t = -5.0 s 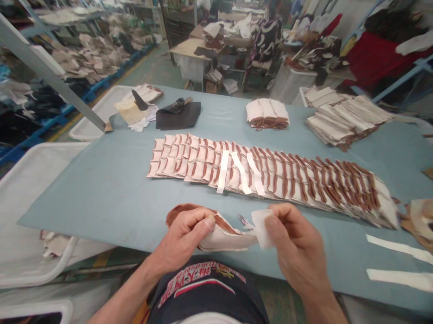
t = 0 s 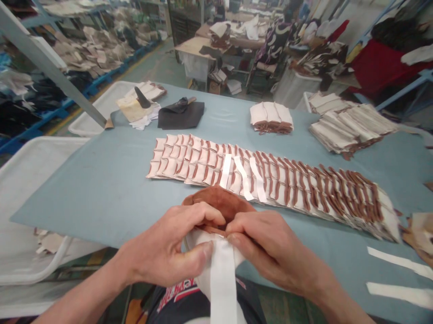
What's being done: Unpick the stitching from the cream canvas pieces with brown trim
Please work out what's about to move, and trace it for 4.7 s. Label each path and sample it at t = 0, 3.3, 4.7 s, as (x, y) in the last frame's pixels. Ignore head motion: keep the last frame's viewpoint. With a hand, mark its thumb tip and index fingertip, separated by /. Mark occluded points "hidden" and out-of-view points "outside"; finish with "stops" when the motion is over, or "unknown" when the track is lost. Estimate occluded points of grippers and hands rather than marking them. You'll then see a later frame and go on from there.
cream canvas pouch with brown lining: (206, 248) (14, 212) (14, 212)
cream canvas pouch with brown lining: (156, 157) (138, 146) (257, 280)
left hand: (208, 236)/(219, 233) (159, 162)/(159, 163) (221, 246)/(229, 227)
right hand: (229, 234)/(231, 251) (193, 221)/(197, 226) (261, 282)/(255, 278)

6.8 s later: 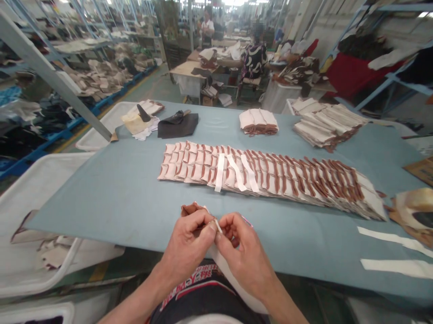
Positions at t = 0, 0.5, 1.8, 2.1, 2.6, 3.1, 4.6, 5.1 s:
cream canvas pouch with brown lining: (220, 257) (206, 240) hidden (207, 189) (206, 191) (199, 194) (204, 246) (197, 244)
white fabric strip: (220, 173) (220, 173) (220, 173) (219, 173) (219, 171) (214, 160) (222, 215) (209, 233)
left hand: (216, 224)/(213, 239) (209, 219)/(202, 237) unknown
right hand: (213, 229)/(217, 235) (208, 232)/(212, 244) (221, 160)/(225, 164) (223, 161)/(225, 162) (223, 154)/(223, 157) (212, 153)/(218, 159) (220, 201)/(220, 215) (208, 222)/(212, 241)

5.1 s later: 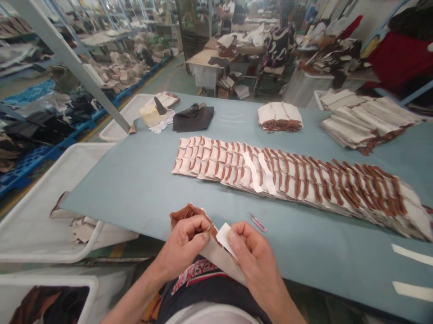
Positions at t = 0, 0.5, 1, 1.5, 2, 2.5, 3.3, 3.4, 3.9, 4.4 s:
cream canvas pouch with brown lining: (213, 249) (216, 229) (214, 225) (216, 224) (217, 221) (216, 235) (220, 236) (217, 237) (220, 238) (223, 242)
white fabric strip: (226, 238) (230, 226) (227, 219) (229, 216) (230, 215) (224, 244) (227, 250) (225, 251) (215, 262) (212, 266)
left hand: (211, 236)/(208, 245) (218, 218)/(225, 226) (216, 211)/(223, 219) (214, 209)/(221, 217) (220, 210)/(221, 220) (212, 218)/(208, 227) (215, 221)/(218, 227) (213, 220)/(214, 225) (203, 225)/(219, 229) unknown
right hand: (227, 230)/(228, 248) (234, 218)/(239, 235) (230, 209)/(235, 223) (228, 206)/(234, 219) (225, 206)/(230, 218) (217, 205)/(226, 223) (216, 222)/(235, 221) (215, 223)/(237, 223) (217, 233)/(234, 233) (220, 221)/(230, 238)

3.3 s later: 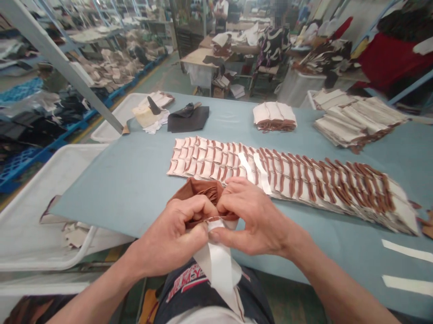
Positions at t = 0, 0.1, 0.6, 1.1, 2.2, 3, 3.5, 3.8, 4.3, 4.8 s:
cream canvas pouch with brown lining: (213, 243) (211, 243) (214, 245) (217, 248) (217, 242) (224, 255) (218, 250) (223, 245) (224, 253) (222, 270)
white fabric strip: (221, 257) (219, 258) (208, 269) (206, 273) (224, 274) (226, 307) (195, 282) (193, 264) (196, 269) (193, 282)
left hand: (209, 227)/(211, 233) (207, 226)/(207, 231) (197, 231)/(212, 235) unknown
right hand: (209, 228)/(229, 226) (209, 229)/(230, 228) (210, 239)/(228, 238) (214, 227)/(225, 242) (232, 233)/(235, 248) (240, 258)/(243, 276) (236, 232)/(235, 238) (249, 230)/(262, 240) (245, 217)/(253, 222) (228, 238)/(245, 228)

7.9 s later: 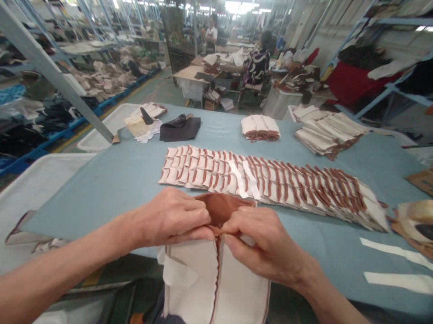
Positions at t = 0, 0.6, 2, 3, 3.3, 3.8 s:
cream canvas pouch with brown lining: (216, 268) (222, 280) (214, 285) (236, 298) (236, 296) (251, 307)
white fabric strip: (177, 271) (185, 278) hidden hidden hidden hidden
left hand: (216, 238)/(200, 235) (226, 245)/(204, 253) (222, 256)/(201, 244) (222, 233)/(206, 250) (226, 233)/(219, 245) (233, 270)/(235, 270)
right hand: (228, 231)/(226, 244) (231, 239)/(233, 250) (226, 239)/(226, 239) (219, 243)/(235, 243) (226, 239)/(244, 248) (227, 277)/(247, 267)

